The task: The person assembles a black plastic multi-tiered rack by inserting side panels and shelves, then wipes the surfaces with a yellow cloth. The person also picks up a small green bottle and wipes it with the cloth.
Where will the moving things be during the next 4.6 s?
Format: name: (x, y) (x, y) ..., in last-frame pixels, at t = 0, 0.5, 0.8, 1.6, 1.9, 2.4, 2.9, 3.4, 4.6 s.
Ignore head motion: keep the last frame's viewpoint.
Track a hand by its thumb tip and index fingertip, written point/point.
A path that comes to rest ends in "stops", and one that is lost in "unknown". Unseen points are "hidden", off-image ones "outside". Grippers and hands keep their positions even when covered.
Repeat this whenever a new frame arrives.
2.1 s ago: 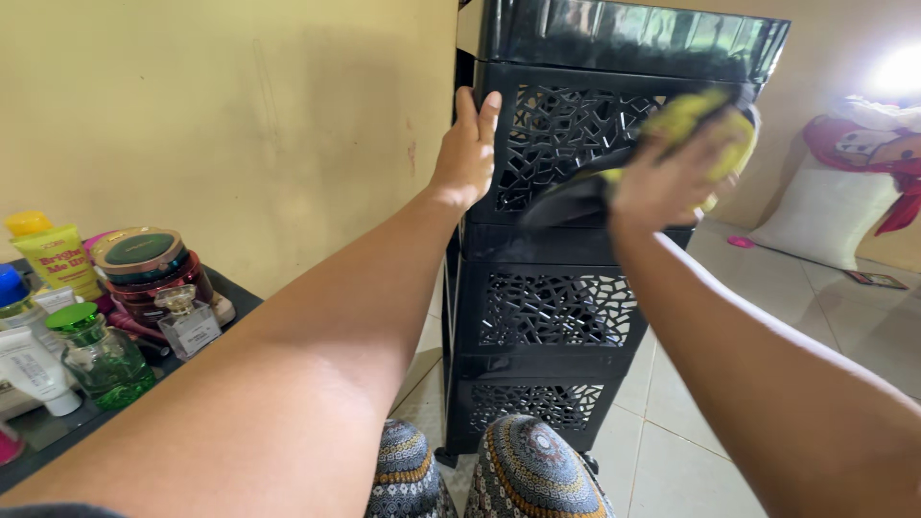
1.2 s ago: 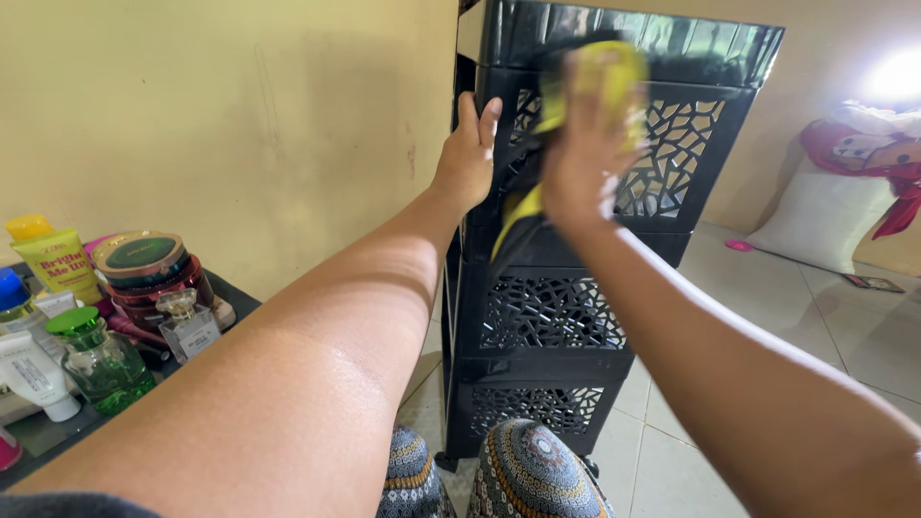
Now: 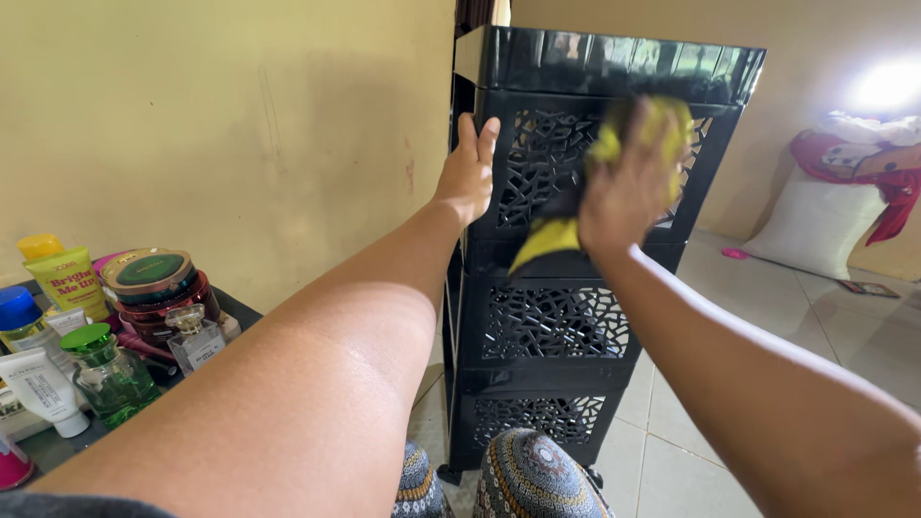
black plastic tiered rack: (564, 262) (566, 253) (578, 256) (551, 252) (524, 250) (489, 245) (494, 232) (488, 252) (488, 252)
yellow cloth with dark trim: (612, 180) (618, 265) (535, 246) (645, 270) (643, 293) (623, 376) outside stops
left hand: (491, 124)/(469, 116) (498, 115)/(480, 111) (492, 115)/(477, 107) (477, 113)/(456, 105) (494, 133)/(437, 91) (624, 162)/(513, 90) (625, 169)/(544, 73) (516, 178)/(444, 74) (379, 168)/(327, 80)
right hand: (602, 166)/(647, 107) (639, 206)/(654, 183) (502, 233)/(508, 171) (683, 189)/(686, 198) (633, 198)/(630, 210) (560, 250)/(589, 230) (570, 336)/(543, 313) (646, 216)/(650, 221) (606, 205)/(669, 185)

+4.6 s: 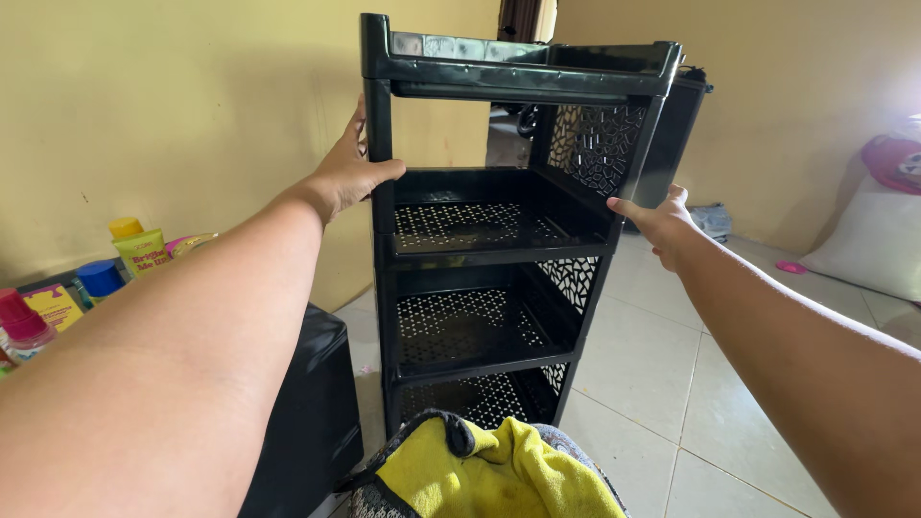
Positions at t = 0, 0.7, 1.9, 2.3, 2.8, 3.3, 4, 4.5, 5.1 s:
small green glass bottle: (187, 332) (187, 332) (187, 332) (187, 332) (187, 332) (187, 332) (179, 344) (174, 348) (182, 307)
left hand: (402, 168)/(361, 93) (383, 221)/(358, 181) (382, 228)/(360, 216) (356, 267)/(346, 248) (183, 256)/(189, 247) (170, 291)/(162, 267) (189, 322)/(173, 288) (187, 323)/(165, 285) (192, 269)/(167, 237)
right hand: (610, 205)/(675, 188) (608, 215)/(643, 194) (616, 236)/(651, 226) (608, 234)/(648, 218) (547, 217)/(581, 178) (255, 248)/(251, 218) (212, 318)/(195, 287) (214, 329)/(199, 295) (197, 332)/(208, 290)

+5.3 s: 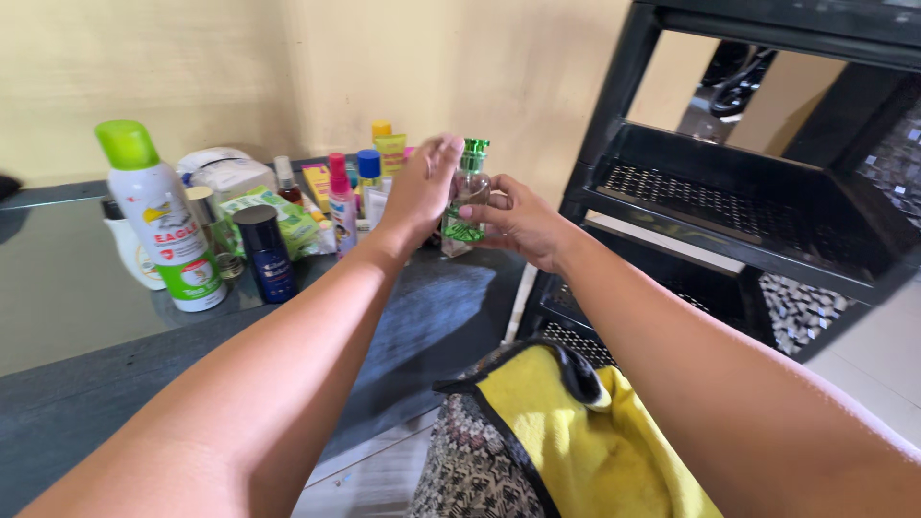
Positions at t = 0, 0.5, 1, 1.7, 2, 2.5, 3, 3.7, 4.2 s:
yellow cloth with dark trim: (583, 432) (604, 438) (624, 343) (633, 343) (634, 338) (638, 333) (652, 312) (655, 319) (619, 336)
small green glass bottle: (466, 194) (552, 220) (615, 187) (680, 153) (678, 190) (665, 200) (653, 209) (658, 227) (664, 197)
left hand: (464, 146)/(457, 145) (543, 184)/(557, 205) (588, 182)/(614, 197) (646, 144)/(655, 158) (642, 160)/(638, 175) (630, 146)/(625, 163) (626, 175)/(652, 194) (642, 165)/(631, 180) (668, 151)/(666, 187)
right hand: (465, 213)/(472, 192) (600, 384)/(593, 380) (654, 197)/(654, 189) (685, 175)/(699, 167) (749, 152)/(682, 175) (688, 177)/(727, 148) (696, 161)/(658, 182) (684, 165)/(694, 173) (689, 206)/(653, 208)

